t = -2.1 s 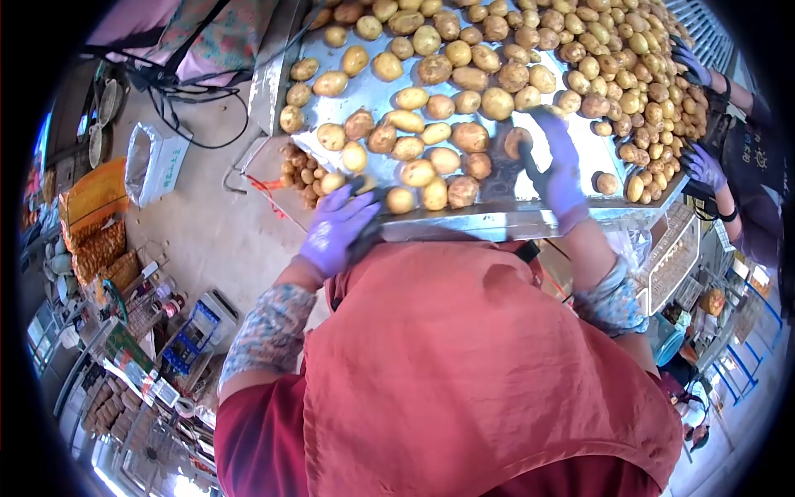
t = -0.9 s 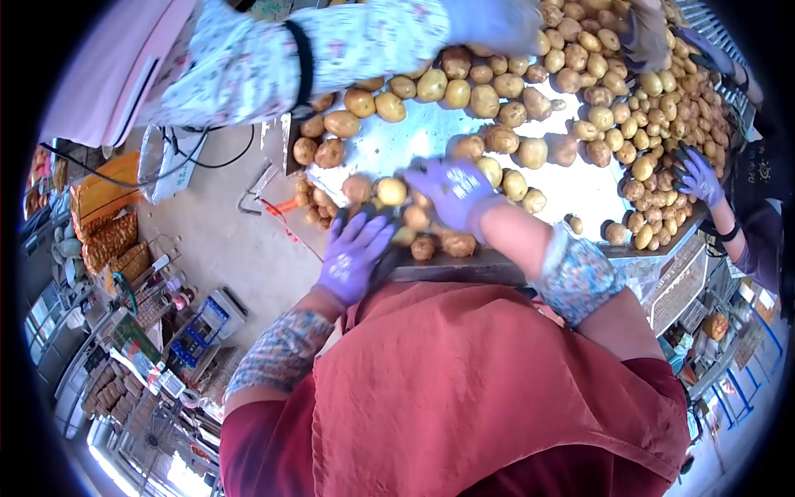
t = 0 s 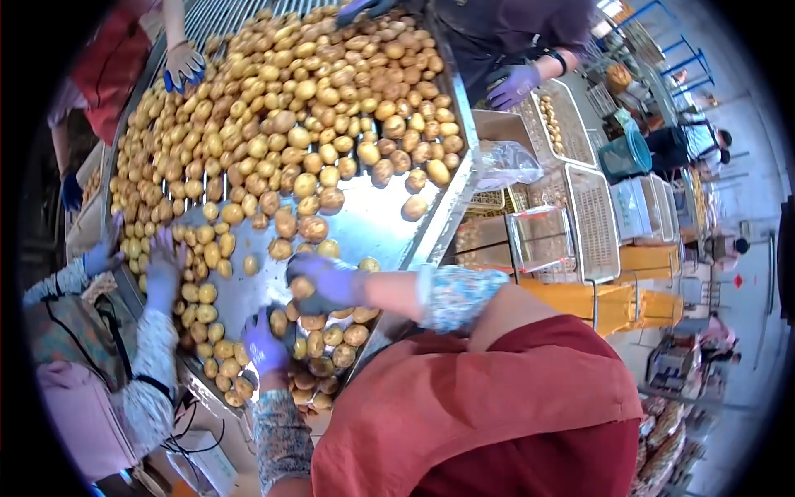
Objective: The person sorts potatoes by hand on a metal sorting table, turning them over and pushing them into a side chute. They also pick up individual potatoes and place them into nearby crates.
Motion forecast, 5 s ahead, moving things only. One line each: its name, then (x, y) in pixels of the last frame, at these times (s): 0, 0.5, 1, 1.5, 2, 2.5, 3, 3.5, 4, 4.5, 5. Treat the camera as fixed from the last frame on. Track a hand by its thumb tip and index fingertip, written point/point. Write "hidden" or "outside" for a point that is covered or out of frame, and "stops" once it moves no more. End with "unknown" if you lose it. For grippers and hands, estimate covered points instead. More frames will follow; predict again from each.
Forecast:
brown potato: (302, 288) (646, 136) hidden hidden hidden hidden hidden hidden hidden hidden hidden
oval brown potato: hidden hidden (332, 214) (332, 214) (293, 218) (305, 281) (584, 136) hidden hidden hidden hidden
left hand: (279, 326)/(267, 308) (291, 361)/(263, 347) (415, 372)/(399, 339) (327, 407)/(313, 396) (303, 407)/(290, 397) (316, 381)/(308, 367) (343, 386)/(327, 363) (306, 418)/(294, 408) (279, 384)/(256, 368) (321, 383)/(300, 367) (308, 386)/(292, 369)
right hand: (304, 304)/(290, 274) (618, 140)/(620, 142) (510, 293)/(503, 278) (456, 174)/(454, 148) (279, 245)/(279, 214) (305, 299)/(298, 282) (559, 142)/(578, 131) (362, 308)/(353, 293) (305, 322)/(298, 316) (548, 239)/(549, 231) (304, 263)/(292, 253)

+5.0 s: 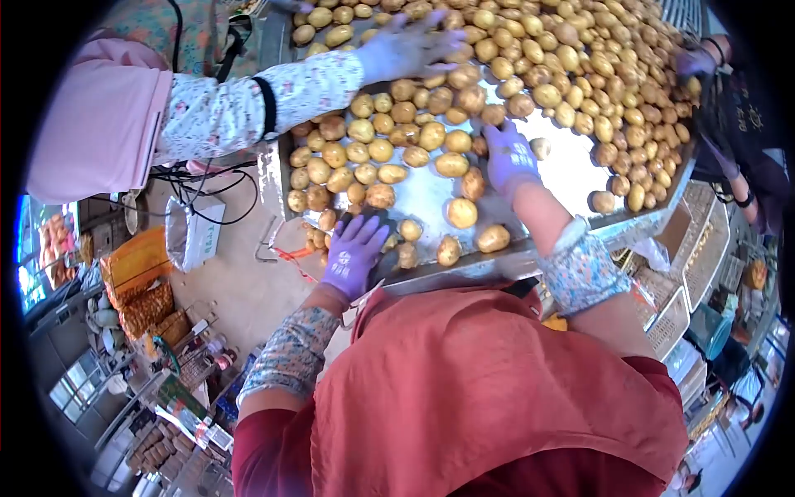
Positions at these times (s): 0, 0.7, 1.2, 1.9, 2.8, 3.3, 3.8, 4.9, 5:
left hand: (387, 251)/(388, 223) (421, 124)/(424, 115) (509, 258)/(526, 224) (349, 291)/(344, 266) (326, 242)/(319, 224) (384, 245)/(379, 213) (380, 276)/(388, 242) (365, 259)/(361, 232) (376, 246)/(374, 218)
right hand: (492, 150)/(487, 132) (449, 159)/(444, 150) (492, 239)/(501, 206) (613, 254)/(626, 239) (402, 241)/(403, 236) (680, 225)/(696, 221) (440, 138)/(422, 109) (470, 116)/(465, 82) (462, 101)/(449, 77)

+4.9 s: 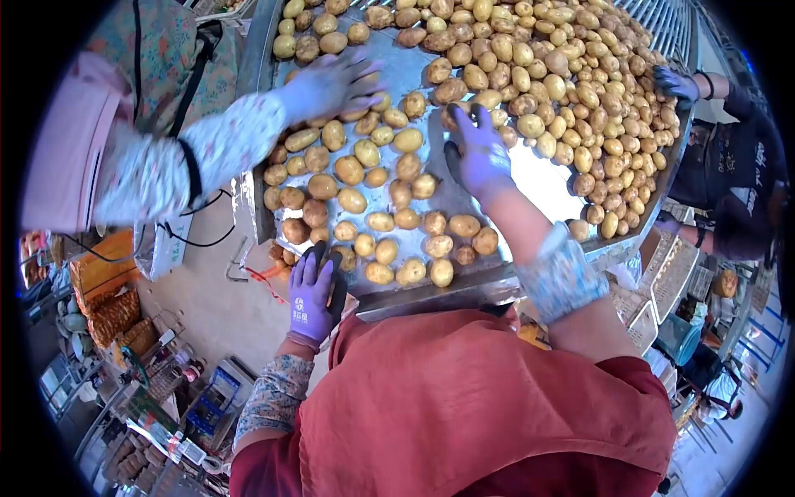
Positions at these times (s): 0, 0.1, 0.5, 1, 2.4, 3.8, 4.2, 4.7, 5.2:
handful of brown potatoes: (457, 116) (447, 100) (508, 217) hidden hidden hidden hidden hidden hidden
tan potato: hidden hidden hidden hidden hidden hidden (406, 198) (741, 318) hidden
left hand: (341, 286)/(337, 259) (353, 274)/(351, 247) (433, 222)/(442, 189) (427, 310)/(443, 282) (288, 183)/(286, 153) (392, 265)/(390, 233) (389, 251)/(385, 215) (400, 258)/(415, 229) (403, 303)/(396, 273)
right hand: (454, 145)/(452, 111) (446, 128)/(435, 102) (512, 208)/(495, 198) (669, 322)/(662, 311) (416, 264)/(399, 236) (441, 131)/(435, 93) (415, 198)/(402, 177) (727, 307)/(741, 319) (621, 146)/(641, 124)

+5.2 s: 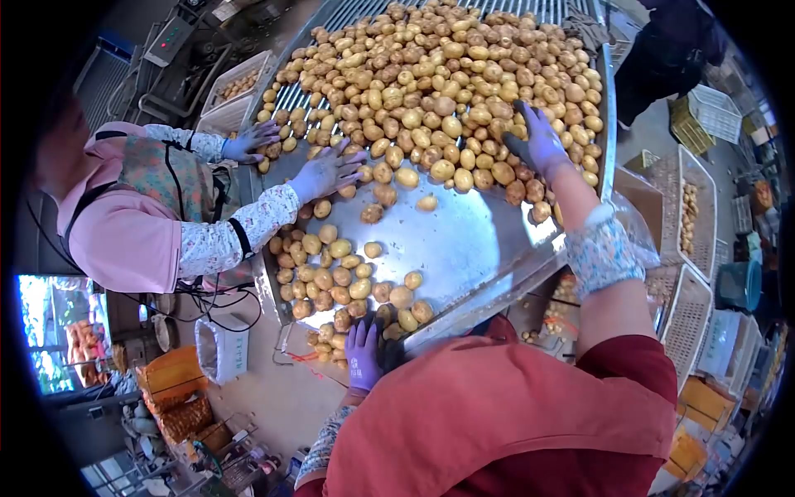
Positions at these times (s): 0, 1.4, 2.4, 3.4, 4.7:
left hand: (389, 343)/(375, 320) (369, 296)/(345, 296) (374, 282)/(345, 290) (372, 282)/(344, 290) (362, 265)/(347, 246)
right hand: (508, 139)/(519, 107) (543, 97)/(551, 86) (442, 127)/(440, 105) (403, 147)/(389, 138) (429, 199)/(415, 181)

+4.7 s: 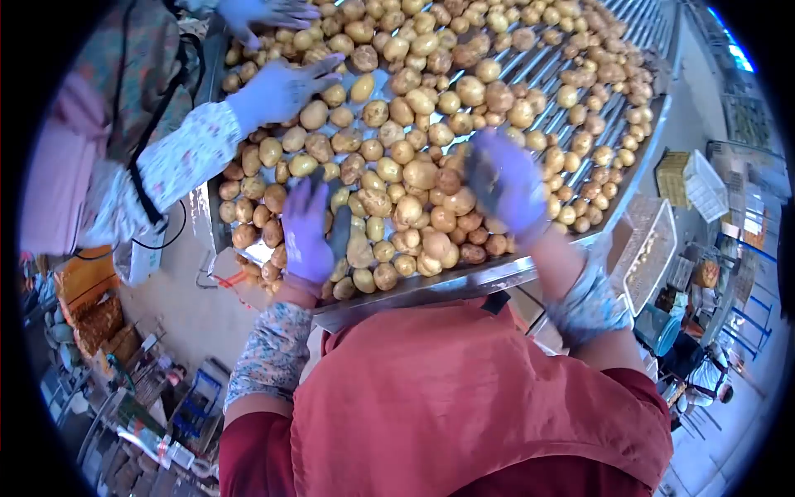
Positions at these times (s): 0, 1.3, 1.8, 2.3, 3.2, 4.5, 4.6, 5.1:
large round yellow potato: hidden (540, 168) (671, 320) hidden hidden hidden hidden hidden
left hand: (344, 212)/(333, 184) (448, 222)/(469, 203) (451, 237)/(460, 207) (352, 322)/(345, 297) (452, 280)/(460, 232) (335, 307)/(333, 281) (342, 321)/(345, 292) (329, 287)/(319, 265)
right hand: (469, 169)/(466, 140) (558, 173)/(528, 147) (647, 327)/(671, 327) (626, 296)/(657, 299) (494, 297)/(475, 239) (654, 275)/(676, 269) (641, 270)/(655, 261) (419, 262)/(407, 243)

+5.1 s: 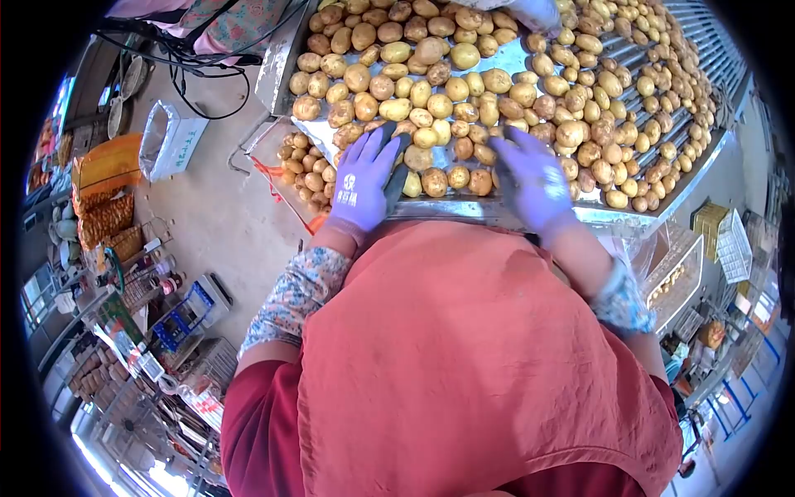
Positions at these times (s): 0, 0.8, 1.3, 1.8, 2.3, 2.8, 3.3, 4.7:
handful of small potatoes: hidden (593, 134) (563, 228) (523, 92) (606, 266) hidden hidden hidden
left hand: (398, 166)/(398, 135) (471, 85)/(493, 69) (509, 94)/(534, 83) (498, 66)/(508, 56) (564, 207)/(589, 164) (380, 174)/(391, 149) (380, 173)/(376, 144) (371, 163)/(378, 134)
right hand: (504, 167)/(499, 141) (610, 149)/(585, 119) (580, 207)/(554, 192) (519, 100)/(514, 83) (619, 264)/(612, 229) (608, 233)/(623, 221) (539, 143)/(527, 127) (524, 72)/(524, 55)

